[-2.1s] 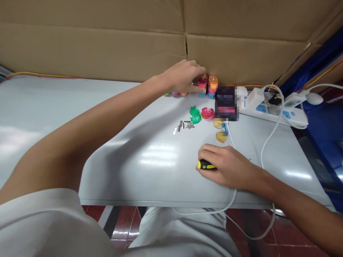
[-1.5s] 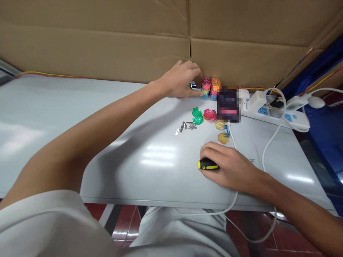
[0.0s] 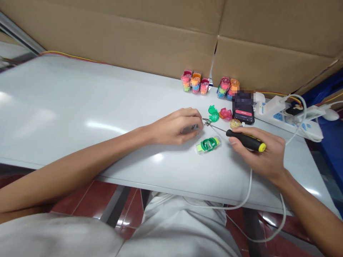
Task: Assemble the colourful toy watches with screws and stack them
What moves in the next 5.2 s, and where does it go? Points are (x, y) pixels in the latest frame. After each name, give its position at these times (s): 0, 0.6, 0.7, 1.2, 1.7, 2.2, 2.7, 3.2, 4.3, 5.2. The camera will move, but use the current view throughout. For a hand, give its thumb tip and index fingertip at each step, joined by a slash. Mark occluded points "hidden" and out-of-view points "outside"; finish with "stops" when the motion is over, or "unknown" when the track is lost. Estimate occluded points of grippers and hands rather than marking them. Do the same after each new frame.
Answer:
black and yellow screwdriver: (242, 138) (250, 150) (254, 147) (267, 149) (262, 154) (266, 159) (259, 157) (262, 158) (269, 139) (243, 141)
green toy watch body: (208, 145) (208, 145) (208, 145) (212, 144) (211, 146) (212, 147) (212, 147) (212, 145) (218, 152) (214, 152)
small metal plate: hidden hidden hidden hidden hidden (211, 145) (212, 148) (212, 148) hidden (213, 153)
left hand: (198, 132)/(204, 132) (205, 134)/(207, 136) (207, 135)/(208, 137) (211, 144)/(211, 146) (210, 143)/(209, 144) (210, 143)/(210, 148) (211, 144)/(208, 146) (211, 144)/(208, 145) (212, 159)/(215, 156) (202, 133)/(207, 127)
right hand: (233, 140)/(235, 133) (237, 150)/(240, 142) (242, 145)/(245, 139) (254, 142)/(253, 145) (246, 149)/(249, 150) (249, 151)/(252, 155) (244, 151)/(246, 155) (246, 151)/(247, 155) (253, 140)/(254, 131) (234, 143)/(236, 135)

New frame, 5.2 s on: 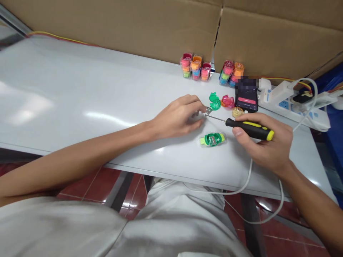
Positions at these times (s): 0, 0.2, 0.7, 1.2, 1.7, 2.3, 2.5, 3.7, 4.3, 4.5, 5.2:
black and yellow screwdriver: (244, 128) (247, 129) (247, 130) (249, 131) (248, 132) (253, 126) (260, 124) (263, 121) stops
left hand: (202, 121)/(206, 115) (203, 121)/(207, 116) (203, 119)/(205, 120) (201, 118)/(204, 120) (198, 118)/(204, 121) (202, 125)/(206, 126) (208, 132)/(211, 135) (208, 146)/(214, 140) stops
right hand: (235, 130)/(238, 122) (236, 132)/(238, 123) (236, 132)/(239, 124) (236, 133)/(239, 124) (235, 135)/(238, 126) (238, 133)/(259, 110) (243, 136)/(284, 103) (242, 135)/(292, 95) (236, 143)/(294, 98) (235, 144)/(296, 99) (238, 140)/(298, 98)

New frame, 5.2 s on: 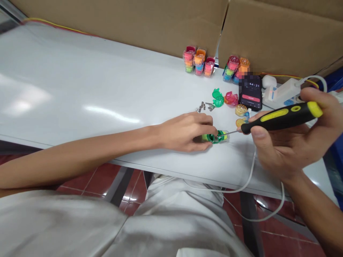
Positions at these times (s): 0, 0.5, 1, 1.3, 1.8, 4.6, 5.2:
black and yellow screwdriver: (272, 120) (273, 120) (274, 121) (270, 122) (271, 122) hidden (278, 133)
right hand: (241, 138)/(312, 95) (242, 140)/(311, 95) (246, 139)/(309, 94) (243, 138)/(303, 96) (244, 141)/(305, 96) unknown

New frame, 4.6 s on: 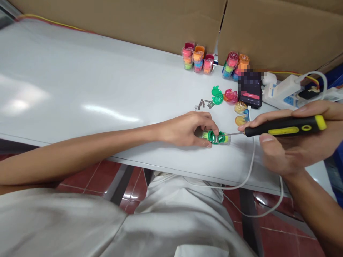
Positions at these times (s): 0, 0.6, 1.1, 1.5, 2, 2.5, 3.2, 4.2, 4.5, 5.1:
black and yellow screwdriver: hidden (277, 129) (273, 126) (270, 123) (275, 109) (270, 100) (246, 91) (240, 124) (234, 128) (253, 108)
green toy watch body: (217, 138) (216, 138) (217, 138) (218, 138) (219, 139) (221, 140) (216, 134) (217, 135) (216, 135) (223, 132)
pink translucent lid: (229, 95) (229, 95) (229, 95) (229, 95) (229, 95) (229, 95) (230, 94) (212, 124) (212, 123) (218, 119)
left hand: (210, 146)/(219, 137) (210, 146)/(219, 137) (210, 144)/(219, 138) (213, 143)/(217, 141) (212, 145)/(213, 144) (213, 146)/(218, 143) (211, 141)/(211, 134) (211, 134)/(220, 126) (211, 132)/(220, 125) (216, 105)/(223, 97)

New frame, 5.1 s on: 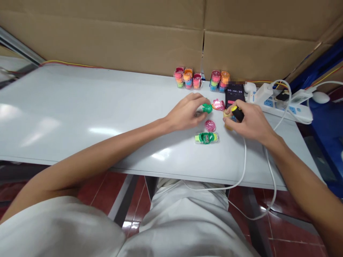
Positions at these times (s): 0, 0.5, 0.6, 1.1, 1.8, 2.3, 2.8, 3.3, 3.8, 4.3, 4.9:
black and yellow screwdriver: (237, 114) (229, 116) (231, 118) (234, 121) (229, 129) (228, 129) (229, 127) (228, 129) (224, 133) (222, 135) (230, 125)
green toy watch body: (206, 138) (206, 138) (206, 138) (206, 138) (210, 134) (210, 135) (208, 138) (208, 142) (207, 92) (204, 87) (206, 84)
green translucent lid: (207, 109) (204, 109) (205, 114) (211, 121) (211, 132) (211, 133) (208, 136) (208, 140) (207, 88) (204, 84) (206, 82)
pink translucent lid: (210, 126) (218, 116) stops
left hand: (206, 114)/(212, 107) (202, 109)/(209, 104) (202, 114)/(211, 110) (213, 130)/(218, 116) (210, 138)/(217, 131) (210, 139)/(216, 132) (203, 148)/(209, 138) (209, 156)/(207, 138) (209, 107)/(206, 88) (210, 96)/(204, 83) (203, 93)/(200, 79)
right hand: (226, 120)/(229, 117) (219, 119)/(221, 117) (217, 122)/(220, 118) (214, 130)/(226, 126) (222, 138)/(223, 134) (223, 138)/(224, 135) (219, 137)/(220, 131) (219, 137)/(226, 135) (219, 139)/(226, 139) (219, 139)/(220, 140) (220, 129)/(221, 130)

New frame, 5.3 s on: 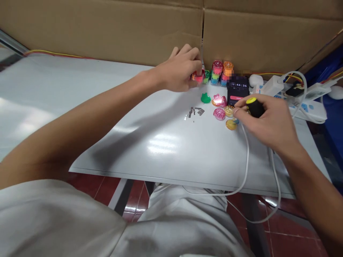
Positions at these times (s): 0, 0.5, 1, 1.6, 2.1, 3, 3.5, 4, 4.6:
black and yellow screwdriver: (255, 108) (265, 109) (246, 104) (235, 110) (236, 112) (232, 126) (227, 142) (228, 133) (224, 139)
red and pink toy watch body: (198, 76) (205, 134) (205, 134) (205, 134) (205, 134) (208, 134) (210, 140) (210, 139) (206, 140)
left hand: (200, 87)/(198, 79) (189, 136)/(202, 133) (193, 121)/(195, 123) (194, 119)/(197, 120) (195, 118)/(200, 117) (199, 133)/(203, 135) (202, 140)/(205, 143) (203, 137)/(205, 139) (201, 138)/(202, 141)
right hand: (235, 111)/(235, 110) (286, 70)/(256, 94) (256, 88)/(241, 100) (234, 105)/(228, 103) (238, 103)/(229, 104) (219, 132)/(214, 123) (216, 159)/(224, 148) (216, 144)/(213, 132) (212, 146)/(209, 136)

